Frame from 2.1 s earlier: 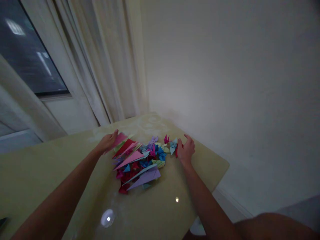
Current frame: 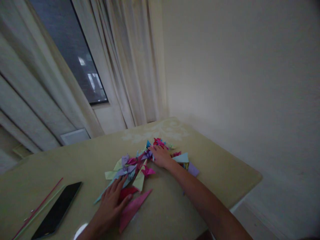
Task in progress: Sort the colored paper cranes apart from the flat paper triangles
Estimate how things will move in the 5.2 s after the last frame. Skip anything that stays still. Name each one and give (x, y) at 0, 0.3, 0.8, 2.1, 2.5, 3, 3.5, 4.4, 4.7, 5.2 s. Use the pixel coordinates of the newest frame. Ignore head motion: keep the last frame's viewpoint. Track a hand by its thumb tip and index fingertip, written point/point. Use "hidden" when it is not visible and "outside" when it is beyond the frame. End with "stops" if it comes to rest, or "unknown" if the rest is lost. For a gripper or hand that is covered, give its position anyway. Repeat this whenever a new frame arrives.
pile of colored origami: (145, 162) (147, 164) (143, 164) (141, 163) (142, 157) (138, 154) (116, 167) (115, 167) (112, 168) (112, 168)
purple paper triangle: (193, 170) (193, 170) (193, 170) (193, 170) hidden hidden hidden (158, 161) (154, 159) (120, 174)
pink paper triangle: hidden hidden hidden hidden (158, 170) (164, 175) (164, 175) (163, 163) (166, 160) (155, 168)
red paper triangle: (129, 192) (138, 199) hidden hidden hidden (164, 168) (164, 168) hidden hidden (162, 165)
light green paper triangle: (140, 179) (140, 179) (169, 184) (174, 177) (170, 174) (162, 159) (152, 167) (148, 167) stops
large light green origami: (114, 171) (119, 175) (124, 181) (121, 178) (124, 168) (127, 179) (101, 201) (96, 206) stops
left hand: (128, 193)/(127, 176) (137, 206)/(135, 182) (170, 201)/(164, 172) (149, 181)/(140, 164) (141, 175)/(136, 164) (149, 189)/(148, 170) (140, 176)/(135, 163) (137, 173)/(141, 165) (147, 175)/(150, 170) (138, 168)/(139, 170)
right hand: (152, 160)/(147, 148) (161, 164)/(157, 144) (143, 156)/(144, 149) (168, 156)/(170, 146) (168, 161)/(169, 152) (153, 140)/(151, 140) (139, 150)/(137, 149) (160, 162)/(162, 160) (160, 159)/(160, 157) (152, 169)/(154, 169)

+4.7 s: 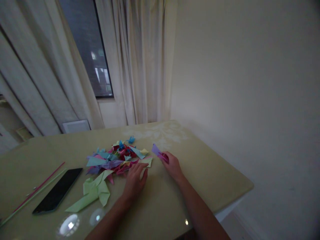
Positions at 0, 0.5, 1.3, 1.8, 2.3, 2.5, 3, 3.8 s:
purple paper triangle: (158, 152) (135, 160) (147, 168) (141, 170) (133, 167) (135, 166) (137, 168) (139, 164)
pink paper triangle: (164, 158) (154, 164) (150, 160) (145, 164) (138, 166) (140, 165) (144, 170) (145, 169)
red paper triangle: hidden (161, 162) (159, 160) (160, 161) (153, 162) (153, 166) stops
left hand: (146, 170)/(148, 165) (138, 161)/(138, 163) (152, 174)/(145, 161) (148, 167)/(148, 164) (145, 164)/(144, 176) (144, 164)/(146, 173) (148, 166)/(148, 171) (144, 163)/(147, 163)
right hand: (159, 157)/(159, 155) (151, 164)/(153, 165) (149, 161)/(151, 163) (164, 150)/(151, 154) (152, 161)/(152, 160) (152, 161)/(152, 160) (150, 163)/(150, 160) (152, 160)/(152, 163)

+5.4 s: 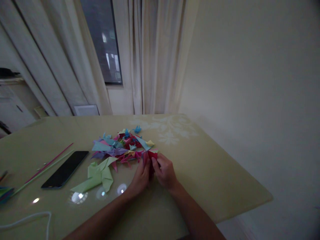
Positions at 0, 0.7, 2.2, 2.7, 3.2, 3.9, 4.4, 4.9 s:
red paper triangle: (152, 159) (146, 163) (134, 160) (134, 157) (138, 160) (137, 158) (136, 156) hidden
light green paper triangle: hidden hidden (167, 144) (169, 145) (163, 157) (139, 158) (141, 156) (144, 161)
bright pink paper triangle: hidden hidden (163, 160) (163, 160) (163, 160) (155, 155) (161, 153) (161, 166)
right hand: (153, 158)/(150, 165) (149, 173)/(148, 152) (169, 149)/(166, 145) (170, 147)/(173, 150) (157, 161)/(164, 161) (157, 155)/(155, 154) (163, 156)/(160, 155) (160, 159)/(158, 157)

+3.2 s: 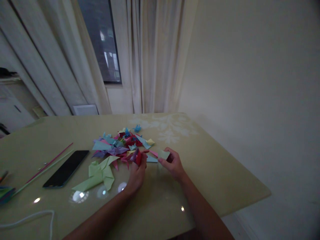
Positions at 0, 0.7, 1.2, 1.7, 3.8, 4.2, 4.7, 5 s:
light green paper triangle: (163, 155) (139, 157) (142, 155) (145, 160) hidden hidden hidden hidden
bright pink paper triangle: (154, 153) (156, 154) (162, 152) (162, 164) (137, 157) (139, 156) (138, 156) (141, 155)
light blue paper triangle: (152, 159) (152, 159) (152, 159) hidden (155, 154) (155, 145) (147, 146) (152, 144)
left hand: (147, 153)/(147, 153) (149, 154)/(147, 165) (150, 154)/(151, 159) (151, 156)/(150, 151) (150, 155)/(144, 164) (151, 154)/(148, 156) (152, 155)/(149, 155) unknown
right hand: (158, 160)/(164, 159) (158, 154)/(156, 153) (163, 155)/(160, 154) (161, 157)/(158, 156) (160, 161)/(161, 160) (160, 154)/(163, 155) (158, 154)/(160, 152) (163, 150)/(166, 149)

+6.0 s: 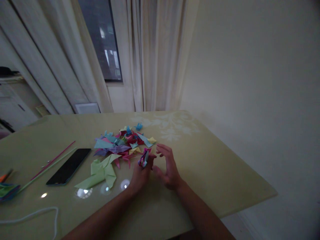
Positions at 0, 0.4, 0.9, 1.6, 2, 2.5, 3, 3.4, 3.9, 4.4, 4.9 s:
bright pink paper triangle: (144, 159) (155, 170) (156, 172) (160, 169) (160, 175) (159, 182) (159, 189) (169, 187) stops
light blue paper triangle: (146, 159) (159, 171) (159, 174) (164, 172) (168, 160) (170, 162) (166, 181) (168, 178) stops
magenta paper crane: hidden (148, 152) (148, 152) (148, 152) (148, 152) (148, 152) (148, 152) (153, 151) (159, 155) (174, 137) (180, 137)
left hand: (153, 157)/(154, 160) (158, 169)/(158, 172) (159, 170)/(161, 169) (160, 170)/(158, 176) (162, 165)/(163, 174) (159, 162)/(154, 174) (146, 155)/(150, 150) (147, 157)/(153, 157) (155, 158)/(157, 156) (138, 156)/(139, 150) (136, 150)/(137, 147)
right hand: (152, 167)/(154, 151) (147, 174)/(146, 157) (149, 175)/(145, 159) (151, 170)/(153, 167) (168, 148)/(173, 157) (169, 150)/(174, 153) (164, 173)/(168, 171) (162, 165)/(162, 157) (161, 159)/(160, 155) (176, 138)/(175, 138) (183, 139)/(184, 133)

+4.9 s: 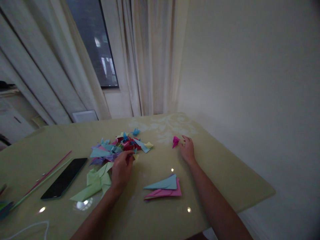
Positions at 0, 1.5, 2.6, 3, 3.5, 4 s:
yellow paper crane: (135, 157) (151, 169) stops
pale yellow paper crane: (149, 145) (149, 145) (160, 166) stops
pink paper crane: hidden (135, 158) (144, 160) (148, 165) (149, 159) (154, 156)
left hand: (132, 157)/(134, 154) (139, 156)/(138, 155) (142, 159)/(140, 155) (144, 161)/(144, 160) (144, 159)/(146, 156) (146, 161)/(149, 155)
right hand: (180, 142)/(180, 136) (152, 158)/(150, 152) (157, 162)/(157, 158) (149, 177)/(149, 155) (151, 170)/(150, 162) (158, 156)/(155, 154)

